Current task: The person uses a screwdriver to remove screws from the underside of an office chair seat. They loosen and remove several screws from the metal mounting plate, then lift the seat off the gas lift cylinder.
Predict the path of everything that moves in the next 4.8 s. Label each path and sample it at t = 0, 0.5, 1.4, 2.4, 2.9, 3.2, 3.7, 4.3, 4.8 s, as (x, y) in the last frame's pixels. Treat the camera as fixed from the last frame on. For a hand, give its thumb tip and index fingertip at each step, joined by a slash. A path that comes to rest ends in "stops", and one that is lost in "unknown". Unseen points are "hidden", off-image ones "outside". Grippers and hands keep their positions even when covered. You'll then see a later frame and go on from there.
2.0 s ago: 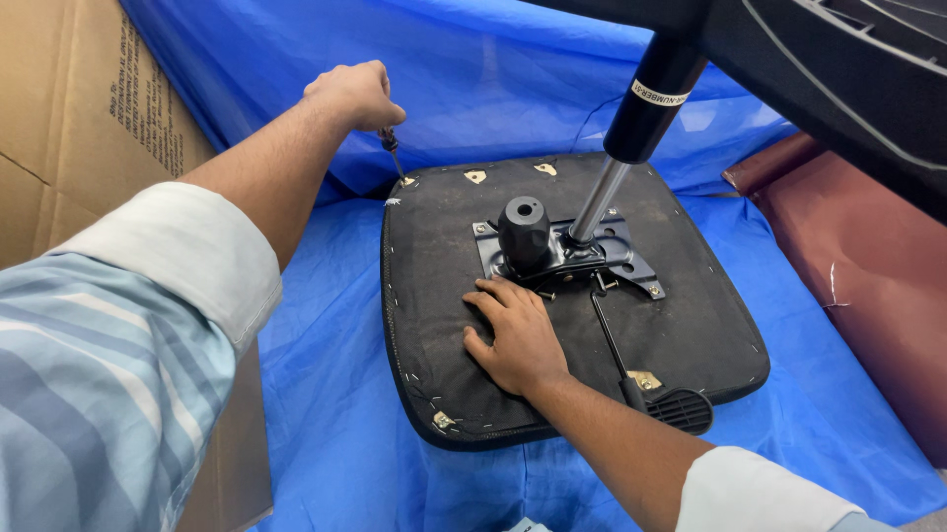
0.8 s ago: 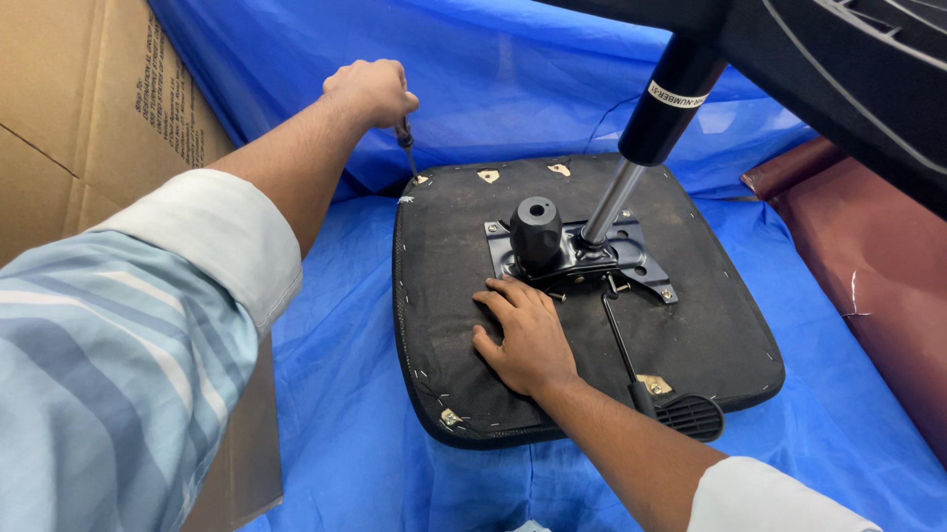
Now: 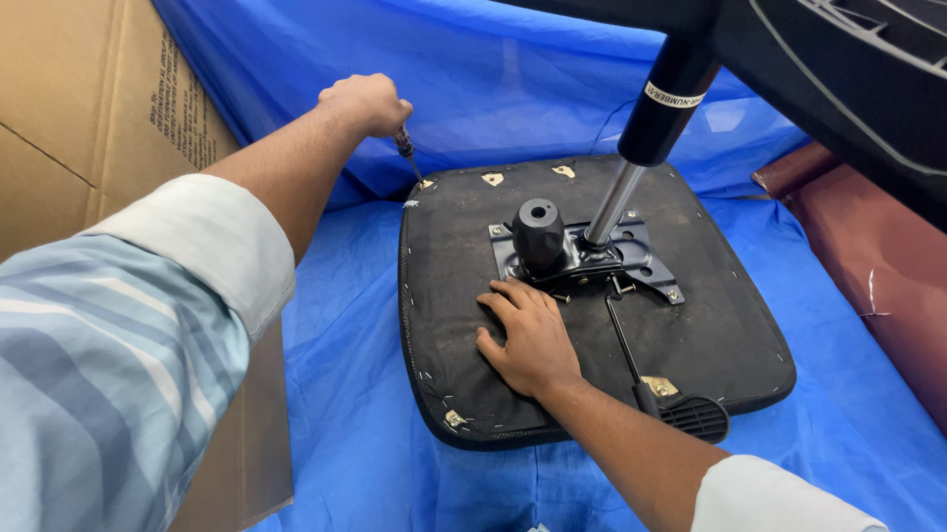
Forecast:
left hand: (407, 111)/(387, 109) (396, 117)/(384, 109) (401, 112)/(390, 99) (395, 105)/(381, 103) (399, 100)/(381, 94) (392, 95)/(373, 96) (407, 107)/(389, 89) (397, 101)/(377, 100) (395, 110)/(380, 102)

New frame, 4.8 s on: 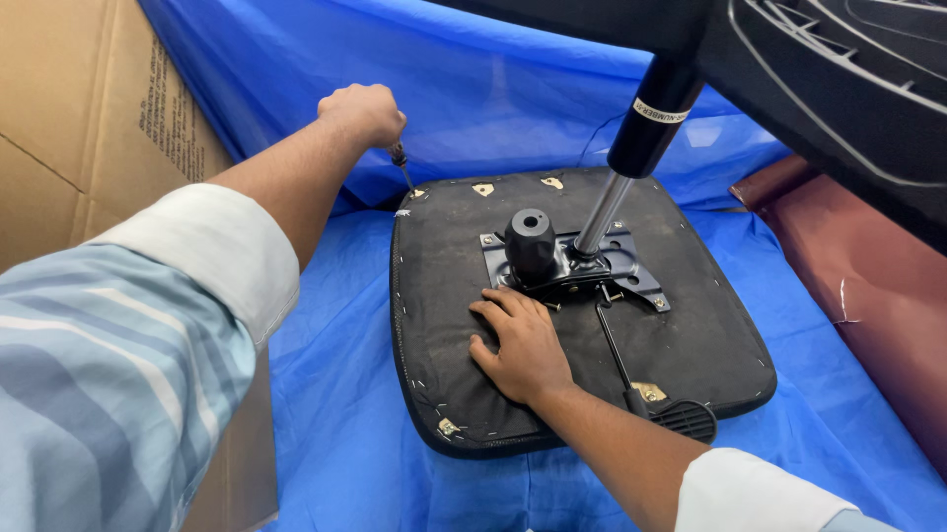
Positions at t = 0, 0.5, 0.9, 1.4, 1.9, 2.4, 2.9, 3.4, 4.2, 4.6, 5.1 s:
left hand: (395, 121)/(380, 112) (401, 122)/(390, 111) (402, 123)/(386, 117) (399, 127)/(385, 114) (404, 121)/(393, 117) (407, 117)/(391, 115) (402, 114)/(392, 111) (416, 117)/(399, 112) (412, 122)/(400, 111) (408, 130)/(396, 119) (416, 126)/(399, 115)

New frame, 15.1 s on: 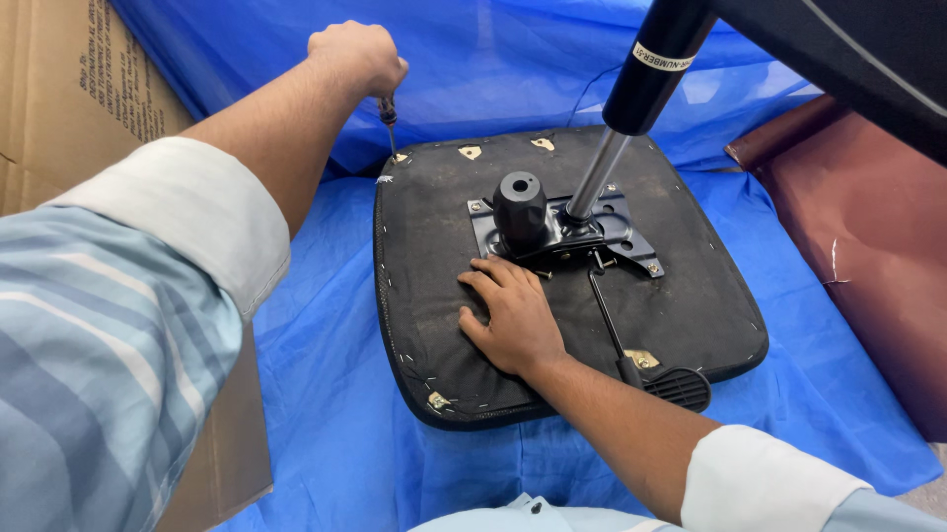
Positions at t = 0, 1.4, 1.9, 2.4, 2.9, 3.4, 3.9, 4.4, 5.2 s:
left hand: (403, 71)/(377, 64) (390, 89)/(381, 70) (393, 76)/(385, 63) (389, 66)/(375, 59) (387, 84)/(374, 73) (388, 67)/(370, 67) (392, 80)/(377, 69) stops

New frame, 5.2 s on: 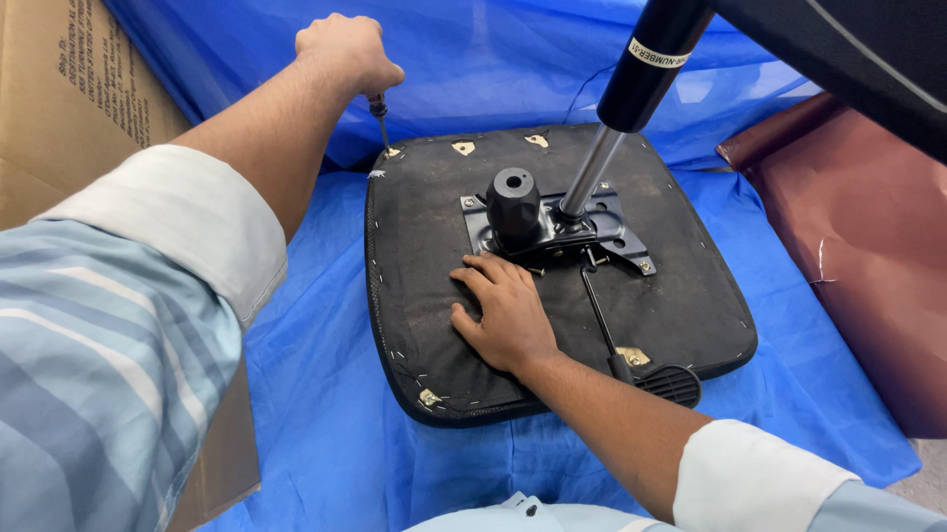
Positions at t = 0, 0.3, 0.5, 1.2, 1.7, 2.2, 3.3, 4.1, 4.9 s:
screwdriver with clear handle: (377, 105) (377, 105) (379, 106) (381, 104) (402, 123) (439, 269) (393, 275) stops
left hand: (386, 79)/(367, 64) (380, 76)/(367, 54) (388, 78)/(372, 61) (391, 78)/(374, 64) (398, 104)/(406, 104) (451, 302)/(452, 271) (454, 304)/(453, 277) (457, 277)/(447, 234) (452, 207)/(451, 203)
right hand: (455, 308)/(457, 274) (454, 308)/(457, 273) (454, 308)/(457, 273) (455, 308)/(458, 274) (455, 310)/(458, 277) (463, 306)/(459, 282) (605, 277)/(600, 260) (601, 257)/(602, 250) (523, 270)/(533, 256)

